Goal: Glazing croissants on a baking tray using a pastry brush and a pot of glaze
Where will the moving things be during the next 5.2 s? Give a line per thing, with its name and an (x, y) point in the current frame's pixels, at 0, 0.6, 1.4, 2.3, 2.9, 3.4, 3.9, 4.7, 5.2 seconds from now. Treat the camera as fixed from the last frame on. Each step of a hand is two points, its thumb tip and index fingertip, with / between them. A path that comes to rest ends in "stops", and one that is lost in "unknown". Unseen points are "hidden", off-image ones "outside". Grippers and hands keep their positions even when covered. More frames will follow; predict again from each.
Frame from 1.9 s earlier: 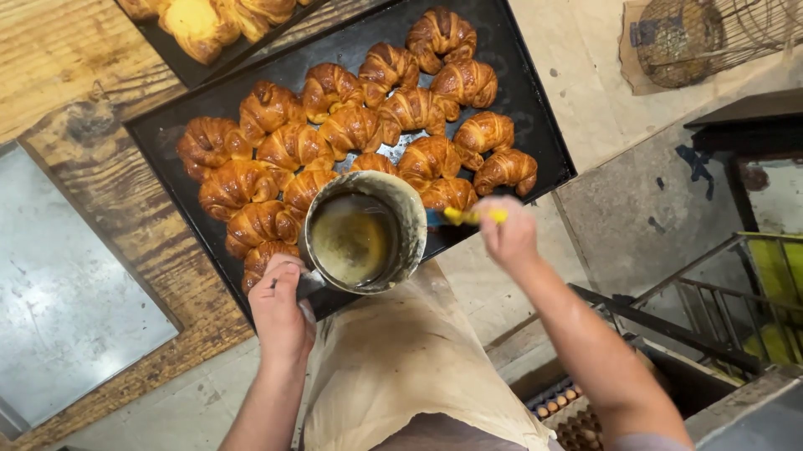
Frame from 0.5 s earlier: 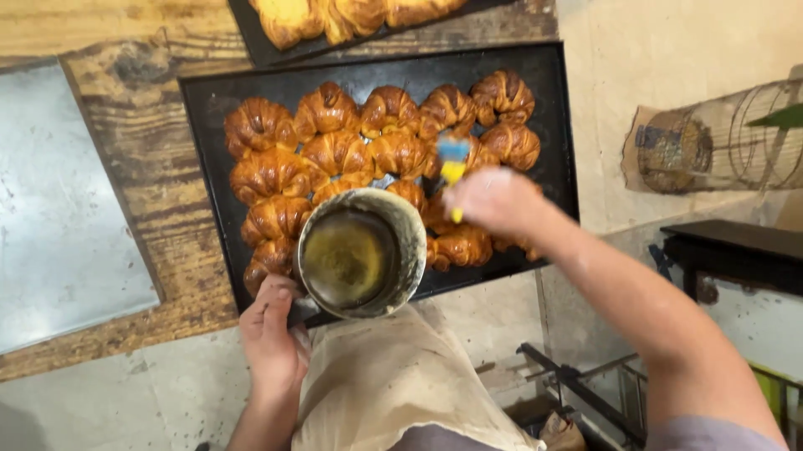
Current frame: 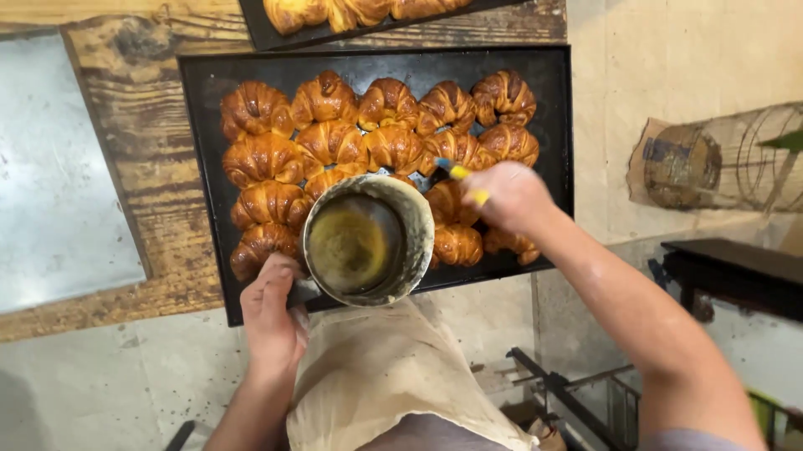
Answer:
metal pot of glaze: (368, 239) (434, 245) (441, 235) (387, 205) (360, 206) (359, 201) (354, 182) (393, 159) (357, 167)
yellow pastry brush with blue bristles: (462, 177) (526, 251) (557, 163) (530, 122) (443, 170) (451, 86) (500, 124) (481, 120) (530, 110)
left hand: (288, 270)/(297, 291) (364, 263)/(374, 280) (375, 256)/(384, 277) (317, 236)/(329, 254) (292, 249)/(303, 268) (288, 241)/(297, 259) (286, 216)/(297, 236) (320, 173)/(331, 195) (282, 190)/(294, 206)
right hand: (462, 193)/(467, 194) (611, 259)/(601, 255) (630, 166)/(601, 162) (542, 133)/(538, 131) (447, 172)/(451, 162) (450, 125)/(450, 112) (518, 162)/(512, 140) (536, 98)/(509, 103) (577, 95)/(561, 100)

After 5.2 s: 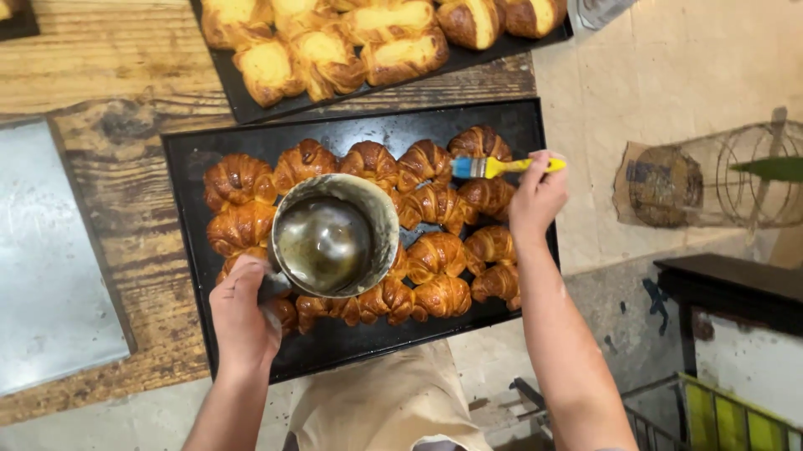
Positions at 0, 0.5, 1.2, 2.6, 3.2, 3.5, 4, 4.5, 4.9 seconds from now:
metal pot of glaze: (335, 236) (338, 248) (313, 264) (290, 286) (420, 318) (492, 337) (503, 314) (481, 292) (424, 285)
yellow pastry brush with blue bristles: (502, 168) (448, 165) (420, 142) (439, 202) (613, 317) (576, 359) (562, 316) (553, 198) (521, 209)
left hand: (261, 265)/(273, 280) (261, 278)/(273, 292) (234, 302)/(245, 315) (216, 341)/(232, 356) (354, 362)/(368, 373) (428, 365)/(437, 381) (442, 338)/(447, 354) (416, 312)/(424, 330) (360, 317)/(363, 334)
right hand: (545, 154)/(530, 158) (467, 171)/(471, 168) (413, 175)/(420, 166) (458, 195)/(459, 185) (705, 320)/(667, 309) (630, 348)/(598, 333) (601, 295)/(576, 291) (609, 182)/(585, 184) (543, 209)/(533, 203)

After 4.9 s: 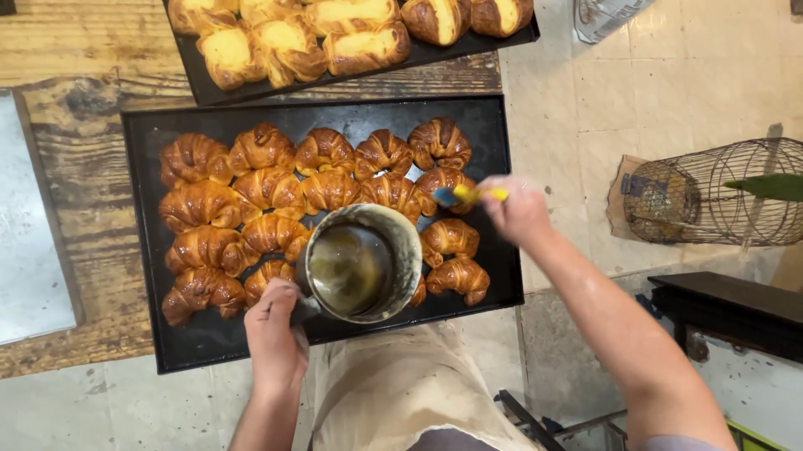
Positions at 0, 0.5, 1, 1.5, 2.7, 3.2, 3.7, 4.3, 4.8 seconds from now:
metal pot of glaze: (361, 263) (341, 259) (342, 255) (357, 248) (400, 205) (368, 203) (354, 214) (337, 226) (330, 227)
yellow pastry brush with blue bristles: (467, 194) (446, 173) (497, 176) (486, 185) (444, 175) (516, 125) (483, 120) (429, 148) (420, 172)
left hand: (293, 290)/(293, 306) (273, 294)/(275, 309) (275, 290)/(272, 307) (284, 281)/(291, 295) (337, 222)/(343, 239) (298, 228)/(311, 238) (285, 245)/(294, 258) (265, 259)/(277, 275) (258, 261)/(272, 277)
right hand: (486, 194)/(481, 189) (445, 194)/(451, 192) (499, 193)/(495, 189) (497, 205)/(493, 198) (483, 147)/(468, 153) (542, 116)/(534, 122) (489, 130)/(496, 123) (431, 145)/(433, 141) (423, 182)/(423, 173)

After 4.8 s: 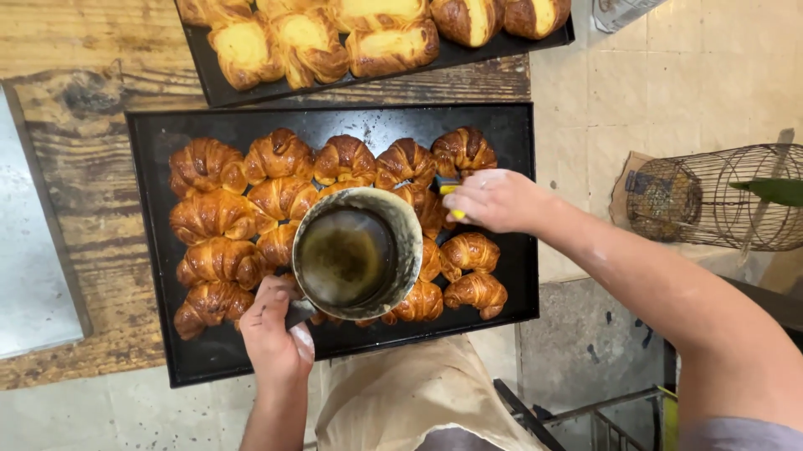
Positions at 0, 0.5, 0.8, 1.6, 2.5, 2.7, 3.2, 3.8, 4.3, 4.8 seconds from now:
metal pot of glaze: (356, 253) (359, 262) (370, 271) (421, 293) (410, 304) (407, 305) (408, 312) (401, 310) (399, 303) (390, 301)
yellow pastry brush with blue bristles: (449, 193) (516, 176) (553, 167) (466, 305) (578, 297) (562, 294) (542, 284) (529, 269) (473, 299) (513, 272)
left hand: (282, 289)/(297, 306) (288, 299)/(298, 316) (294, 306)/(308, 326) (349, 313)/(356, 326) (337, 329)/(347, 344) (335, 333)/(344, 350) (333, 340)/(344, 355) (329, 339)/(338, 355) (329, 337)/(337, 352) (320, 335)/(330, 350)
right hand: (452, 204)/(452, 194) (563, 170)/(548, 165) (593, 166)/(575, 163) (509, 302)/(490, 288) (647, 311)/(620, 302) (631, 306)/(604, 298) (606, 290)/(583, 281) (533, 292)/(530, 278) (490, 312)/(490, 296) (528, 292)/(524, 277)

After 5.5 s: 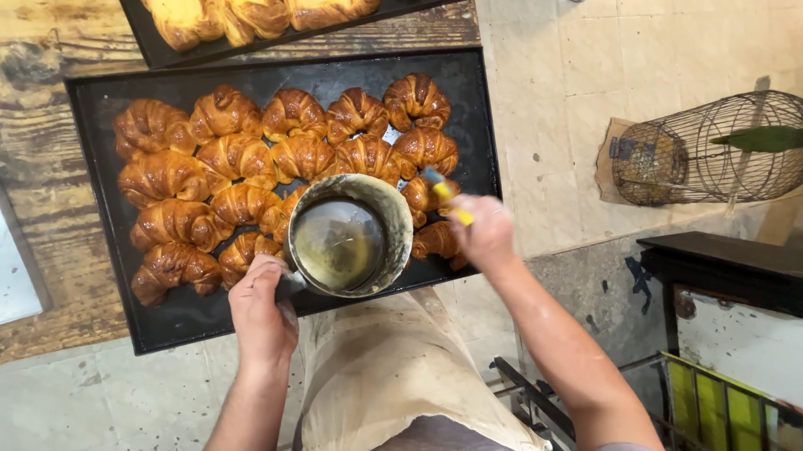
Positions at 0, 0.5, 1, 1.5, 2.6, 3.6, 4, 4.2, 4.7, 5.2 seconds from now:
metal pot of glaze: (350, 236) (344, 239) (352, 239) (373, 241) (375, 243) (366, 248) stops
yellow pastry brush with blue bristles: (445, 194) (488, 193) (496, 203) (490, 250) (508, 240) (489, 249) (512, 240) (505, 255) (503, 282) (501, 267)
left hand: (275, 266)/(292, 280) (271, 269)/(287, 284) (278, 269)/(292, 284) (302, 267)/(314, 283) (304, 269)/(316, 281) (296, 278)/(308, 291) (289, 285)/(298, 298) (287, 283)/(296, 298) (289, 278)/(299, 294) (289, 276)/(302, 288)
right hand: (453, 208)/(463, 200) (504, 187)/(505, 191) (523, 204)/(512, 200) (573, 253)/(552, 240) (572, 233)/(547, 231) (532, 248)/(517, 244) (549, 234)/(536, 233) (543, 262)/(527, 257) (538, 295)/(527, 284) (539, 274)/(523, 266)

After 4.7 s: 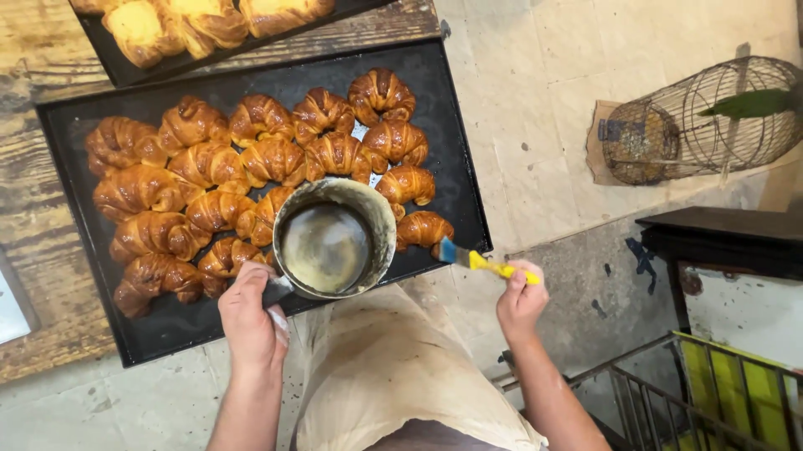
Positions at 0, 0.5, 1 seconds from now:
yellow pastry brush with blue bristles: (484, 263) (478, 248) (483, 222)
right hand: (519, 273)/(508, 263) (515, 250)/(501, 244) (525, 219)/(511, 220)

